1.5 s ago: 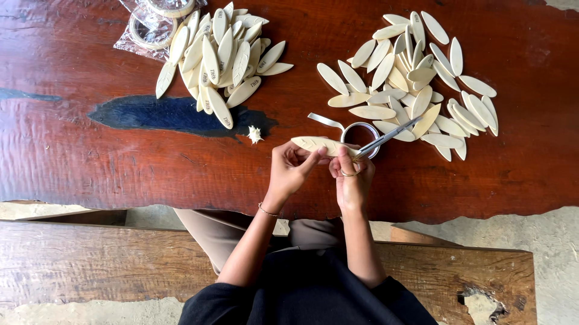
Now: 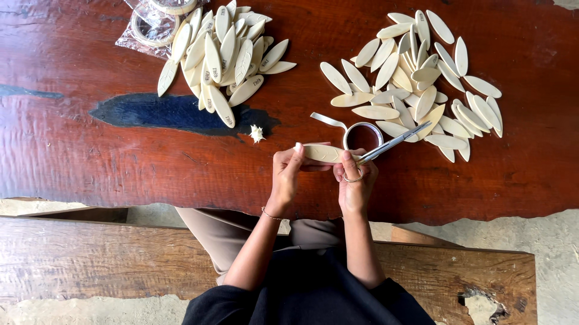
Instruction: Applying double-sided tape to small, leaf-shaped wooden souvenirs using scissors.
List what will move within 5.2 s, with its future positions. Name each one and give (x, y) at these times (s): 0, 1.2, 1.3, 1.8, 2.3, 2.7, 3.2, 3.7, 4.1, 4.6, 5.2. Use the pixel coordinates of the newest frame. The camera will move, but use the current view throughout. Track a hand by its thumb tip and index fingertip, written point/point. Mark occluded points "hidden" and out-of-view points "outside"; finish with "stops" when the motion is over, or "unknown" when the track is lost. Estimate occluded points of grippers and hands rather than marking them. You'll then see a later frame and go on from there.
leaf-shaped wooden piece: (327, 153) (330, 156) (323, 154) (315, 147) (317, 148) (312, 147) (307, 149) (299, 145) (298, 143) (293, 137) (303, 143)
metal scissors with gold handles: (385, 147) (380, 140) (381, 143) (330, 167) (333, 165) (343, 161) (335, 166) (335, 166) (336, 168) (334, 172) (330, 162)
left hand: (310, 137)/(328, 159) (330, 161)/(331, 156) (327, 155)/(325, 149) (319, 144)/(319, 141) (321, 144)/(321, 142) (314, 147)/(314, 141) (313, 149)/(312, 143) (307, 145)/(300, 137) (307, 143)/(298, 135) (303, 138)/(294, 132) (309, 141)/(302, 144)
right hand: (345, 152)/(343, 158) (338, 150)/(340, 147) (346, 148)/(344, 146) (311, 200)/(319, 198) (313, 192)/(322, 199) (327, 194)/(332, 198) (327, 204)/(337, 204) (329, 206)/(340, 209) (332, 209)/(345, 211) (328, 207)/(346, 212) (311, 193)/(312, 192)

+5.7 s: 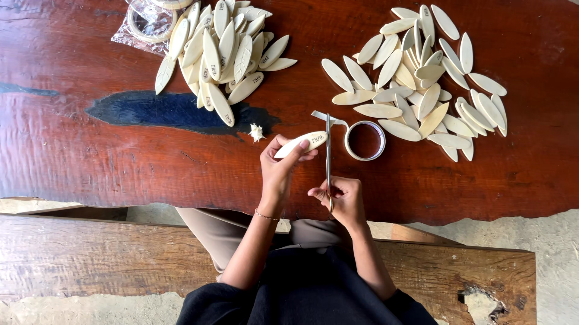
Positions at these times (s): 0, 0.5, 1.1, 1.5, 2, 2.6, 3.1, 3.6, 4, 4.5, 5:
leaf-shaped wooden piece: (301, 144) (318, 154) (326, 157) (332, 159) (326, 156) (325, 159) (316, 153) (319, 157) (292, 135) (226, 66) (226, 66)
metal scissors with gold handles: (328, 159) (378, 140) (386, 148) (355, 168) (336, 163) (378, 137) (375, 161) (373, 163) (365, 158) (352, 153) (333, 164)
left hand: (307, 141)/(299, 148) (323, 153)/(312, 162) (330, 159)/(322, 169) (328, 162)/(329, 174) (321, 163)/(320, 175) (321, 161)/(322, 158) (317, 144)/(326, 143) (309, 140)/(313, 127) (281, 127)/(282, 119) (229, 115)/(248, 99) (299, 153)/(303, 150)
right hand: (308, 189)/(318, 197) (334, 154)/(346, 136) (339, 156)/(354, 141) (351, 152)/(349, 144) (343, 166)/(338, 151) (348, 155)/(345, 156) (338, 164)/(335, 171) (338, 167)/(335, 172) (339, 163)/(330, 163) (322, 180)/(327, 187) (335, 191)/(355, 173)

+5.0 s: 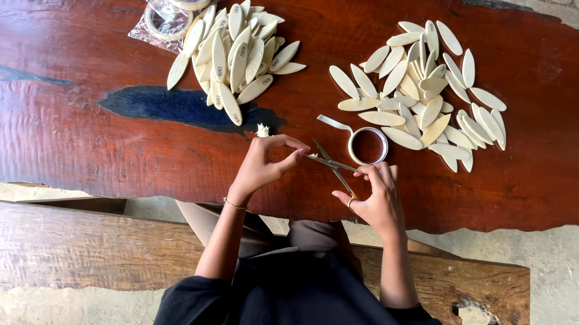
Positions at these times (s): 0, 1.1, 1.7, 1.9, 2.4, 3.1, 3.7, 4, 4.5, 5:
metal scissors with gold handles: (337, 168) (332, 171) (318, 177) (312, 178) (321, 173) stops
leaf-shaped wooden piece: (344, 81) (344, 81) (344, 81) (344, 81) (344, 81) (344, 81) (344, 81) (345, 89) (351, 91) (339, 106)
left hand: (305, 154)/(309, 150) (264, 136)/(262, 139) (291, 178)/(292, 169) (287, 185)/(287, 181) (278, 170)/(280, 171) (316, 120)/(314, 121) (345, 84)/(347, 82) (362, 88)/(350, 67) (357, 97)/(346, 79) (334, 113)/(335, 102)
right hand: (338, 194)/(358, 177) (336, 196)/(353, 179) (328, 198)/(342, 171) (321, 203)/(335, 173) (334, 215)/(347, 185) (329, 125)/(333, 111) (326, 136)/(328, 133) (328, 138)/(329, 135) (335, 133)/(335, 128) (339, 117)/(341, 116)

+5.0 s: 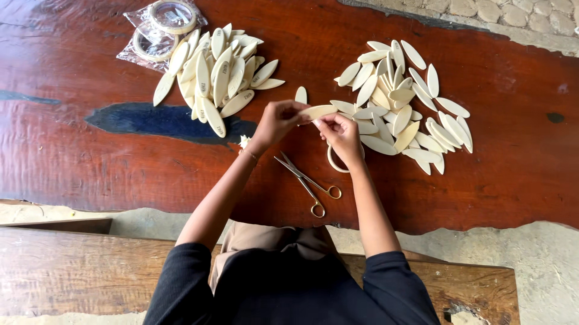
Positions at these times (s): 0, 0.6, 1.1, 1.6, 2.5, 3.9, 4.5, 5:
leaf-shaped wooden piece: (317, 113) (301, 125) (301, 126) (305, 126) (305, 124) (305, 127) (304, 118) (304, 115)
left hand: (311, 118)/(312, 109) (302, 132)/(309, 116) (300, 130)/(310, 116) (298, 128)/(310, 117) (295, 128)/(307, 115) (302, 132)/(307, 122) (296, 116)/(293, 104) (295, 108)/(298, 107)
right hand: (317, 123)/(319, 122) (301, 126)/(302, 125) (300, 127)/(303, 126) (299, 128)/(302, 127) (304, 130)/(310, 118) (304, 130)/(316, 122) (302, 128)/(305, 126) (304, 118)/(308, 121)

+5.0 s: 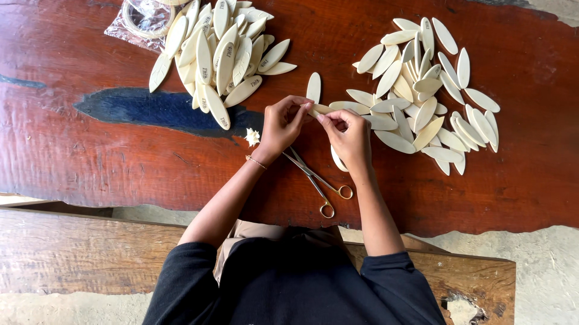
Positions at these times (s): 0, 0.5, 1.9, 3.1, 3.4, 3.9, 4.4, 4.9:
unwrapped roll of double-sided tape: (349, 153) (349, 153) (334, 150) (332, 153) (332, 150) (336, 149) (405, 163) (385, 166)
leaf-shaped wooden piece: (319, 110) (319, 111) (316, 104) (312, 106) (306, 101) (302, 97) (293, 94) (301, 97)
left hand: (310, 103)/(314, 101) (310, 103)/(314, 102) (318, 110)/(320, 102) (311, 109)/(314, 107) (304, 102)/(307, 102) (301, 99)/(302, 98) (292, 94)/(295, 90) (300, 98)/(303, 93)
right hand: (320, 115)/(324, 117) (318, 119)/(323, 121) (313, 118)/(314, 128) (314, 123)/(316, 130) (317, 136)/(317, 134) (341, 137)/(335, 146) (413, 175)/(404, 176) (327, 132)/(341, 115)

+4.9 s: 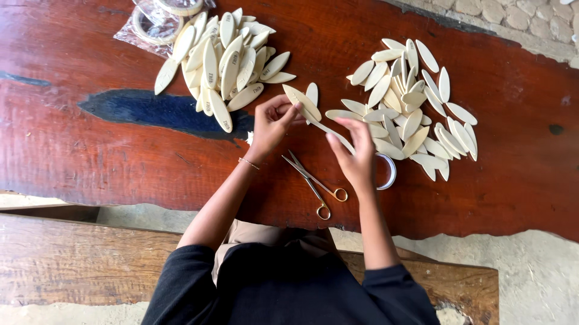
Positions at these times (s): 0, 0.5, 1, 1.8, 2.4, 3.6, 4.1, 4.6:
leaf-shaped wooden piece: (302, 103) (301, 100) (303, 103) (304, 108) (312, 113) (308, 123) (311, 120) (296, 109)
left hand: (302, 103)/(304, 99) (302, 103)/(304, 100) (302, 106)/(305, 103) (304, 109)/(306, 105) (311, 115)/(314, 110) (308, 118)/(310, 126) (314, 125)/(310, 124) (304, 111)/(301, 108)
right hand: (327, 135)/(340, 120) (315, 123)/(320, 119) (318, 123)/(323, 123) (317, 127)/(321, 128) (310, 127)/(319, 117) (315, 130)/(315, 127) (316, 128)/(317, 122) (328, 214)/(334, 184)

